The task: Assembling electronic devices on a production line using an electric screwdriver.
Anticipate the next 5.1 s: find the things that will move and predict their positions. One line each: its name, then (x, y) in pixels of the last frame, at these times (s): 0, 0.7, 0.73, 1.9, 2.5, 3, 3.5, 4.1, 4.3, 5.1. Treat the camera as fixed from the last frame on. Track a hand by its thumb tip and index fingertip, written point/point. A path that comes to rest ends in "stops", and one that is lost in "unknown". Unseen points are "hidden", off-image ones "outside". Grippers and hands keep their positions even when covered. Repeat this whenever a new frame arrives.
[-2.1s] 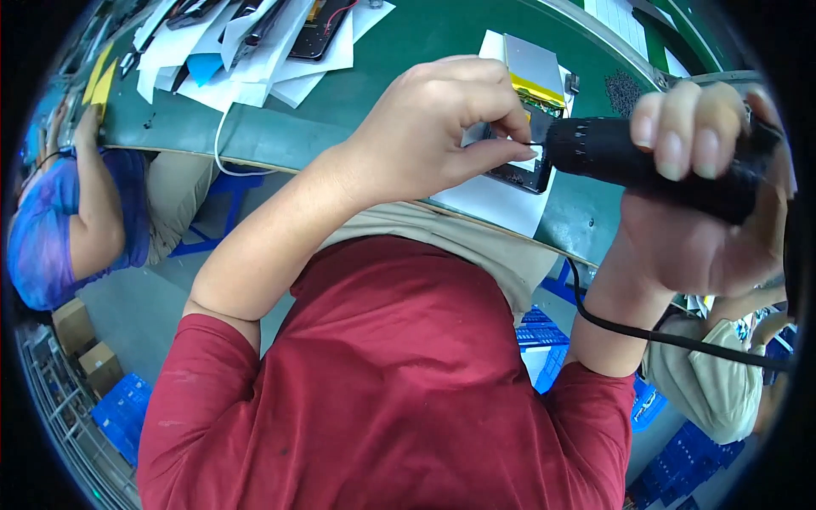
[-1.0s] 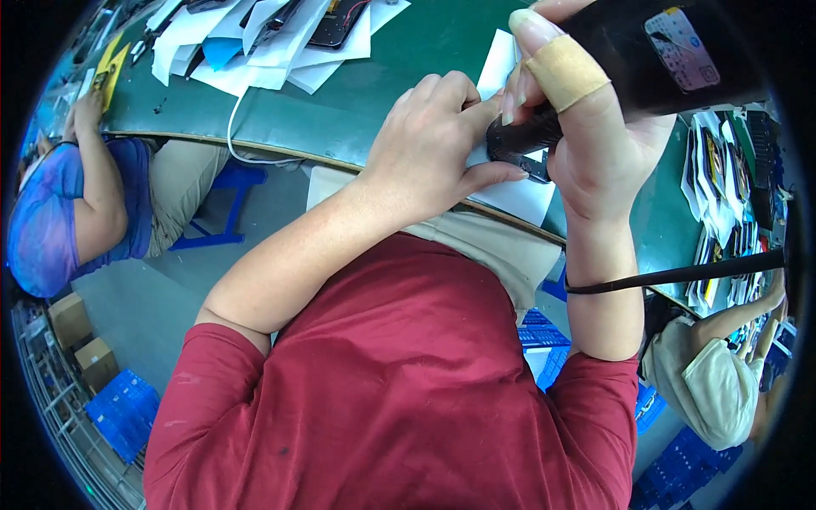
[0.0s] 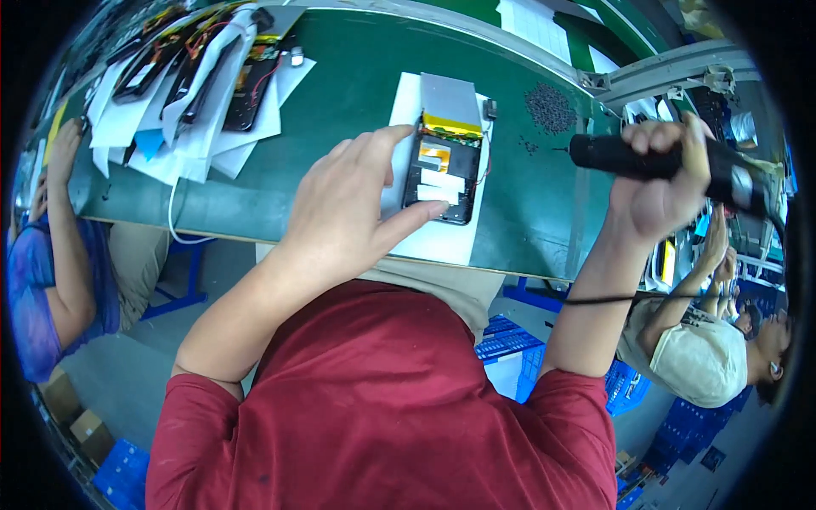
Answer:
black electric screwdriver: (669, 163) (655, 151) (656, 152) (612, 177) (595, 164) (601, 165) (637, 176) (611, 186) (603, 176) (606, 192)
open black device with battery: (445, 163) (446, 161) (446, 161) (452, 163) (462, 159) (465, 155) (446, 163) (448, 162) (448, 166) (442, 169)
left hand: (431, 207)/(409, 129) (428, 174)/(430, 141) (438, 171)/(445, 138) (443, 223)/(448, 165) (447, 220)/(437, 178) (438, 227)/(440, 178) (430, 217)/(434, 169) (414, 198)/(374, 179) (414, 205)/(374, 185) (413, 213)/(375, 207)
right hand: (694, 137)/(685, 112) (690, 131)/(670, 109) (702, 144)/(680, 114) (717, 201)/(678, 135) (647, 122)/(595, 80) (617, 122)/(603, 116) (683, 144)/(655, 90) (600, 163)/(627, 161) (585, 163)/(603, 156) (462, 211)/(472, 198)

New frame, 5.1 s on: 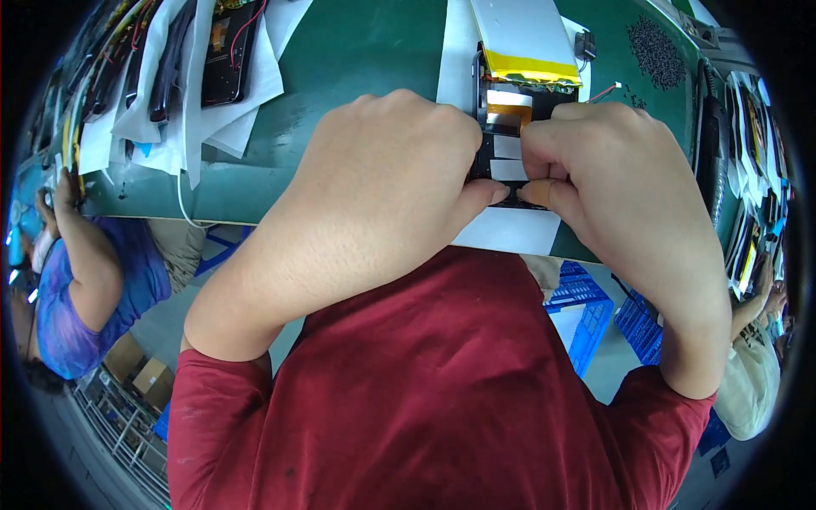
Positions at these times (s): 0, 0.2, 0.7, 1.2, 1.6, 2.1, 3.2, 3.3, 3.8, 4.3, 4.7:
open black device with battery: (520, 125) (518, 126) (515, 127) (523, 122) (524, 124) (534, 144) (532, 116) (534, 114) (546, 119) (554, 117) (561, 118)
left hand: (479, 184)/(428, 178) (479, 185)/(429, 179) (487, 196)/(434, 187) (488, 170)/(444, 166) (526, 79)/(530, 52) (580, 90)/(574, 78) (536, 72)/outside (534, 64)/outside (534, 71)/outside (538, 72)/outside (545, 72)/outside
right hand: (545, 184)/(560, 171) (546, 184)/(562, 173) (586, 162)/(594, 137) (584, 92)/(587, 104) (579, 102)/(579, 103) (594, 120)/(590, 103) (601, 74)/(593, 79) (592, 67)/(589, 75) (591, 75)/(592, 85) (596, 71)/(597, 81) (595, 70)/(601, 82)

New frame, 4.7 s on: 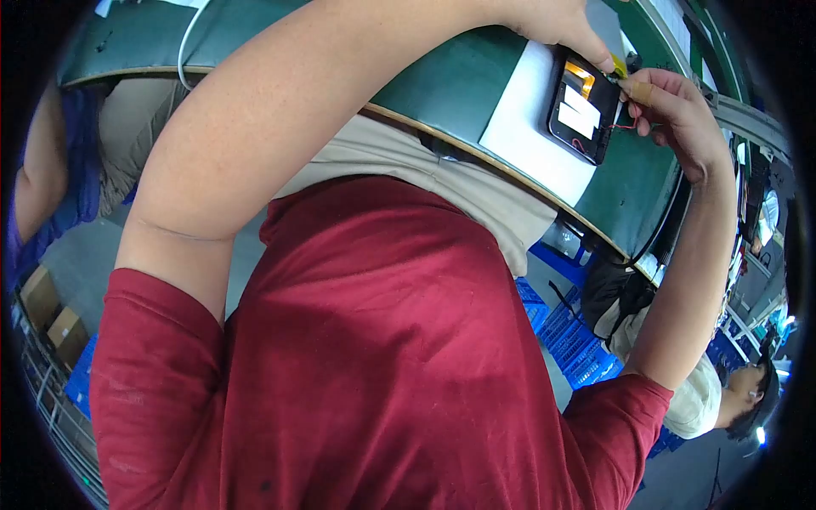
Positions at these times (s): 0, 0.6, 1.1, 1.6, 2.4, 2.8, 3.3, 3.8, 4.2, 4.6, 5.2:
open black device with battery: (585, 102) (580, 108) (547, 84) (588, 105) (727, 186) hidden hidden hidden hidden hidden hidden
white paper sheet: (539, 147) (539, 147) (535, 142) (585, 162) (711, 188) hidden hidden hidden hidden hidden hidden
open black device with battery: hidden hidden hidden hidden hidden hidden hidden (581, 72) (559, 107) (553, 108) (549, 120)
white paper sheet: outside outside outside outside outside outside outside (542, 135) (542, 174) stops
left hand: (597, 59)/outside (559, 151)/(630, 91) (500, 124)/(560, 37) (518, 146)/(588, 11) (544, 143)/(576, 40) outside unknown
right hand: (620, 78)/(618, 89) (628, 100)/(608, 90) (557, 88)/(582, 97) (602, 106)/(640, 101) (736, 181)/(741, 189) outside unknown

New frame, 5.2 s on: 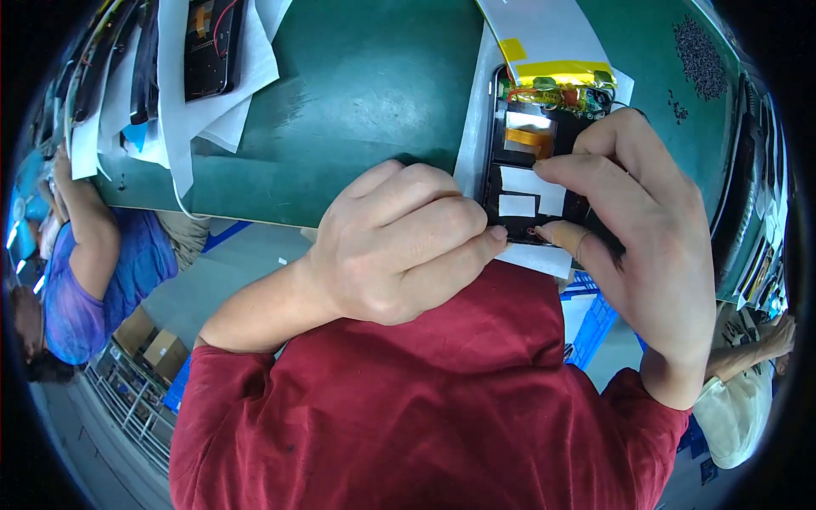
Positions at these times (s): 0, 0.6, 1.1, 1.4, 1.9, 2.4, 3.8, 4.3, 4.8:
black electric screwdriver: (737, 191) (737, 191) (737, 191) (733, 186) hidden hidden hidden (716, 417) (720, 399)
open black device with battery: (542, 156) (545, 157) (547, 150) (537, 145) (536, 151) (561, 139) stops
left hand: (476, 243)/(486, 236) (473, 248)/(486, 238) (486, 226)/(506, 221) (474, 219)/(521, 214) (481, 238)/(504, 204) (569, 104)/(590, 65) (565, 217)/(586, 223) (603, 255)/(592, 241) (610, 267)/(604, 251)
right hand: (561, 232)/(559, 173) (559, 223)/(560, 180) (581, 220)/(567, 173) (721, 187)/(756, 187) unknown

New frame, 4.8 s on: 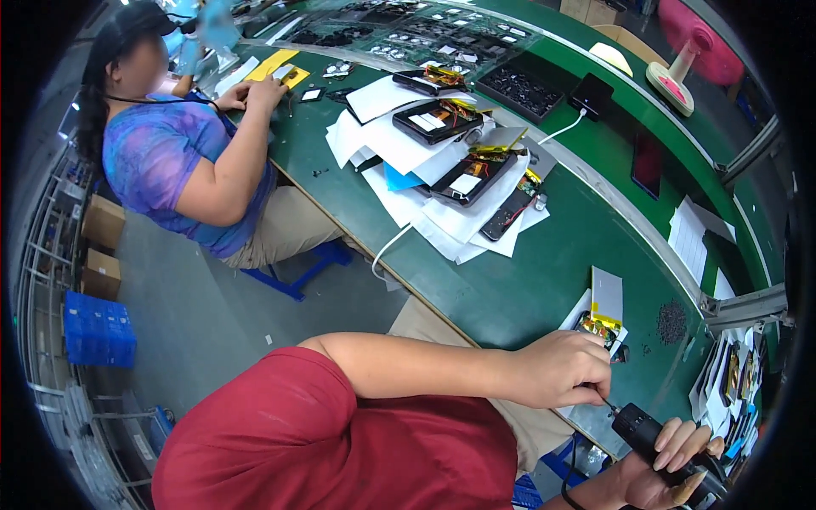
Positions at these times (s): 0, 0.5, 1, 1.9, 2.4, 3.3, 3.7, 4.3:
black electric screwdriver: (666, 449) (676, 440) (656, 425) (638, 426) (630, 426) (639, 414) (639, 405) (712, 390)
open black device with battery: (597, 329) (597, 329) (597, 329) (585, 352) stops
left hand: (595, 402)/(594, 393) (600, 391)/(602, 379) (586, 382)/(595, 369) (549, 382)/(571, 346) (551, 384)/(563, 353) (542, 386)/(576, 351) stops

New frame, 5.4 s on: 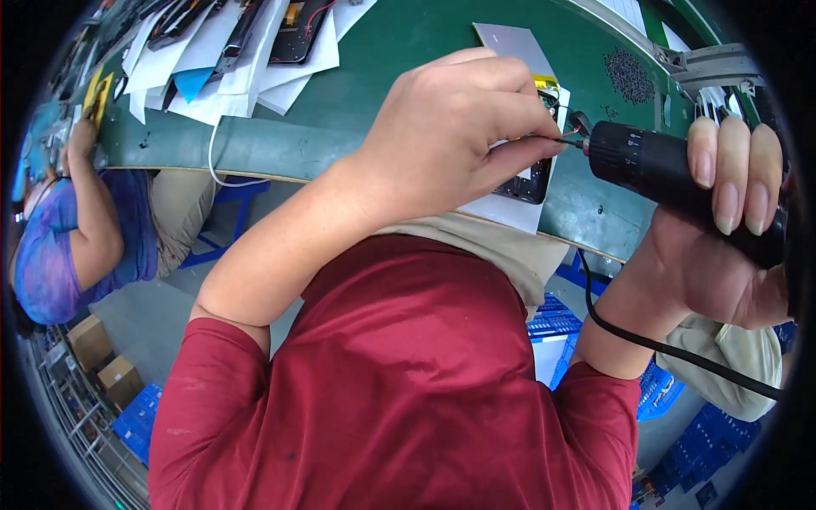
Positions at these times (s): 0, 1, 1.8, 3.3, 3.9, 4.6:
black electric screwdriver: (701, 185) (675, 145) (566, 70) (731, 121) (739, 139) (733, 216)
open black device with battery: (533, 147) (521, 144) (507, 152) (522, 154) stops
left hand: (536, 145)/(541, 134) (494, 165)/(492, 122) (489, 195)/(464, 130) (540, 131)/(552, 94) (623, 92)/(616, 88) (621, 163)/(614, 136)

